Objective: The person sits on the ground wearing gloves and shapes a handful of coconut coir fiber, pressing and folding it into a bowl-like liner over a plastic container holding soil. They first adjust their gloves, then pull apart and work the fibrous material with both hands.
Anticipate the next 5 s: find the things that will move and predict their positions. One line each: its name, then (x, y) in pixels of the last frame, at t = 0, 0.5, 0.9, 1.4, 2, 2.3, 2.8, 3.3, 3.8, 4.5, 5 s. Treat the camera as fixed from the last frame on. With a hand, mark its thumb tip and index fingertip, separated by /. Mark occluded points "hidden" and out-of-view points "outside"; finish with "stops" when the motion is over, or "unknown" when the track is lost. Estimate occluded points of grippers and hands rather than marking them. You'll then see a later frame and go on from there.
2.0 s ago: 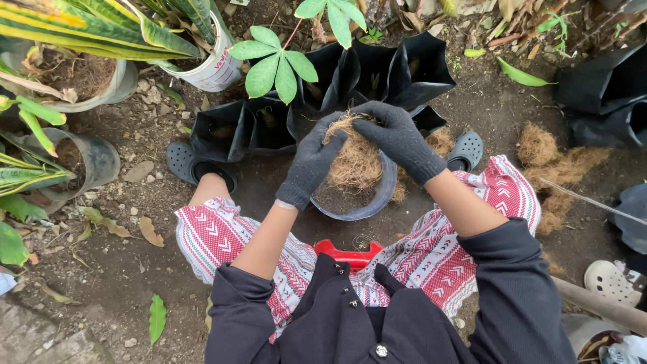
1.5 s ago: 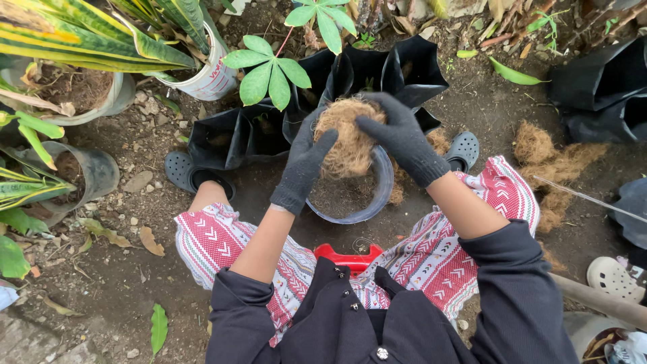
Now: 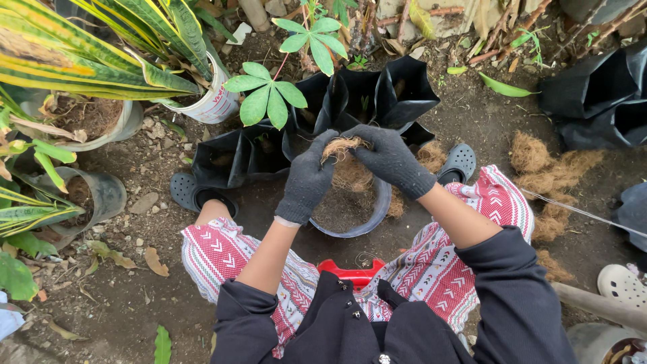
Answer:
wad of brown coconut coir fiber: (347, 162) (350, 136) (332, 149) (343, 170) (341, 169) (344, 182) (346, 175) (340, 168) (343, 146) (339, 155) (340, 158)
left hand: (332, 158)/(332, 131) (331, 151)/(293, 110) (322, 151)/(315, 121) (339, 156)/(334, 128) (329, 150)/(329, 138) (336, 153)/(342, 150) (335, 156)/(336, 151) (322, 148)/(322, 140) (296, 136)/(311, 118) (332, 157)/(333, 139) (335, 156)/(332, 133)
right hand: (355, 151)/(345, 135) (368, 126)/(364, 117) (348, 151)/(345, 133) (349, 151)/(343, 137) (350, 150)/(348, 127) (344, 158)/(341, 146) (354, 150)/(353, 142) (359, 142)/(358, 137) (366, 134)/(361, 127) (349, 152)/(345, 135) (360, 145)/(353, 133)

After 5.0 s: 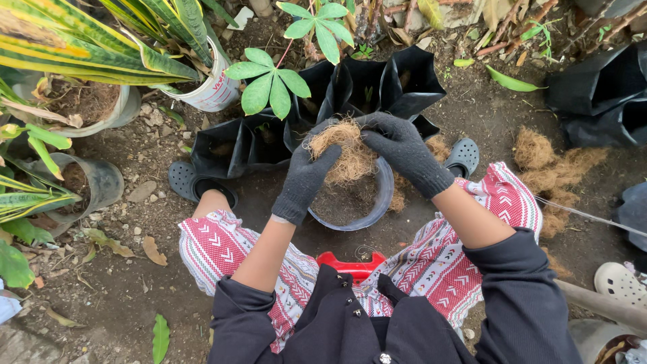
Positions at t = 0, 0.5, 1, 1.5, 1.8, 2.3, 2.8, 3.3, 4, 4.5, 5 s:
wad of brown coconut coir fiber: (344, 151) (343, 164) (346, 170) (354, 162) (349, 164) (351, 139) (351, 137) (342, 131) (338, 140) (353, 148) (349, 144)
left hand: (339, 149)/(337, 124) (338, 147)/(335, 129) (339, 152)/(341, 142) (349, 162)/(345, 134) (344, 159)/(339, 133) (343, 158)/(333, 124) (345, 163)/(333, 127) (333, 151)/(325, 127) (340, 156)/(330, 131) (342, 167)/(324, 124) (335, 158)/(330, 134)
right hand: (365, 137)/(358, 125) (352, 150)/(343, 133) (350, 151)/(349, 129) (362, 133)/(358, 122) (351, 152)/(348, 132) (365, 141)/(363, 111) (362, 149)/(361, 118) (370, 133)/(367, 104) (352, 162)/(348, 139) (365, 160)/(360, 136) (359, 159)/(356, 140)

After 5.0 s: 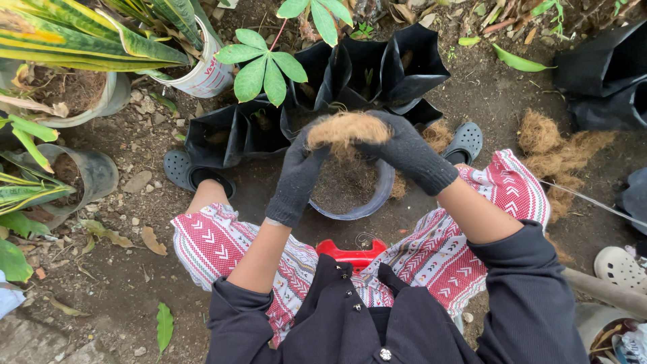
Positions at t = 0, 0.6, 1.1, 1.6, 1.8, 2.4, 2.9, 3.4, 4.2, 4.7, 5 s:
wad of brown coconut coir fiber: (347, 130) (337, 140) (345, 133) (341, 152) (338, 152) (341, 165) (338, 162) (342, 164) (349, 150) (343, 157) (338, 158)
left hand: (332, 145)/(327, 120) (326, 140)/(328, 127) (305, 142)/(317, 107) (298, 133)/(339, 127) (296, 134)/(336, 127) (318, 146)/(341, 136) (321, 150)/(346, 141) (321, 143)/(350, 138) (297, 137)/(335, 128) (316, 146)/(335, 135) (308, 144)/(337, 133)
right hand: (357, 147)/(354, 126) (354, 143)/(353, 121) (372, 120)/(365, 111) (358, 138)/(366, 107) (378, 111)/(381, 90) (347, 153)/(341, 158) (341, 155)/(335, 163) (341, 161)/(336, 164) (375, 114)/(360, 121) (358, 132)/(343, 137) (348, 142)/(336, 144)

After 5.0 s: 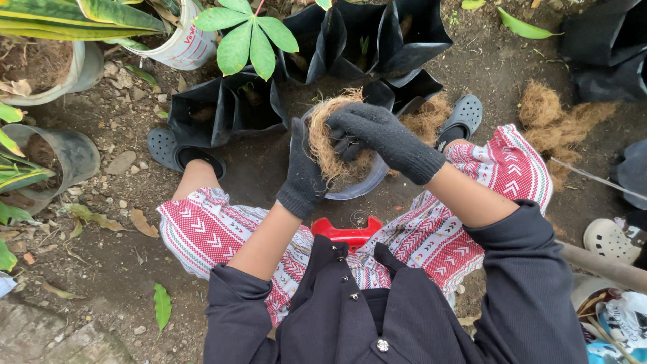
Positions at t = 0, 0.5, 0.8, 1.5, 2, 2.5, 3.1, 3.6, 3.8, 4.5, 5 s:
wad of brown coconut coir fiber: (333, 138) (311, 117) (275, 108) (274, 114) (273, 116) (270, 120) (282, 119) (280, 114) (284, 112) (302, 121) (323, 128)
left hand: (300, 122)/(332, 110) (275, 111)/(303, 93) (229, 108)/(254, 80) (228, 116)/(254, 88) (226, 117)/(248, 89) (227, 122)/(250, 97) (239, 114)/(260, 90) (238, 106)/(259, 81) (243, 104)/(264, 79) (265, 109)/(287, 92) (292, 115)/(317, 102)
right hand: (344, 121)/(331, 123) (364, 102)/(347, 105) (355, 103)/(349, 109) (304, 120)/(304, 103) (298, 162)/(295, 149) (304, 120)/(307, 105) (295, 172)/(295, 162) (332, 152)/(327, 144) (328, 151)/(321, 139) (352, 163)/(352, 144) (358, 160)/(358, 143)

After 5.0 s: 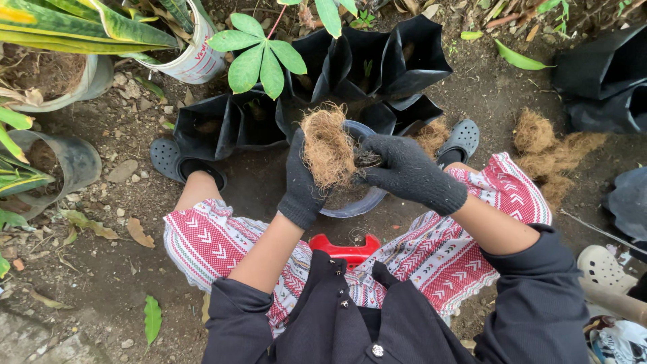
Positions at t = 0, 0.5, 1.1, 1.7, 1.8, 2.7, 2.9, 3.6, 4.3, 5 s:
wad of brown coconut coir fiber: (328, 147) (336, 157) (340, 162) stops
clump of dark soil: (367, 161) (358, 162) (351, 166) (352, 167) (352, 168) (352, 158) (348, 162) (345, 169) stops
left hand: (298, 133)/(323, 121) (313, 144)/(330, 132) (315, 148)/(338, 138) (340, 163)/(338, 139) (344, 167)/(338, 141) (333, 158)/(338, 138) (349, 172)/(337, 141) (322, 154)/(338, 140) (321, 153)/(337, 139) (348, 172)/(339, 142)
right hand: (362, 179)/(363, 163) (352, 180)/(350, 162) (347, 180)/(345, 163) (347, 180)/(346, 165) (346, 182)/(346, 165) (364, 165)/(346, 144) (361, 171)/(343, 147) (350, 175)/(338, 154) (350, 177)/(346, 158) (352, 181)/(339, 160)

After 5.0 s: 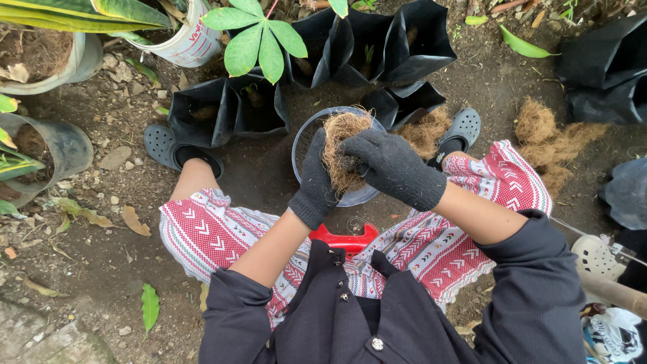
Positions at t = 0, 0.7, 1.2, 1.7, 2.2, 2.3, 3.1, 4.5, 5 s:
clump of dark soil: (348, 159) (354, 155) (357, 149) (354, 156) (352, 155) stops
left hand: (351, 159)/(342, 129) (331, 147)/(343, 127) (314, 134)/(342, 124) (314, 135)/(342, 126) (336, 152)/(336, 127) (317, 139)/(336, 124) (311, 135)/(334, 122) (322, 143)/(331, 124) (323, 142)/(331, 122)
right hand: (356, 169)/(343, 147) (352, 162)/(342, 137) (374, 153)/(356, 132) (361, 165)/(348, 146) (360, 164)/(355, 143) (364, 164)/(357, 141) (363, 158)/(361, 138) (356, 164)/(357, 138) (369, 162)/(354, 142)

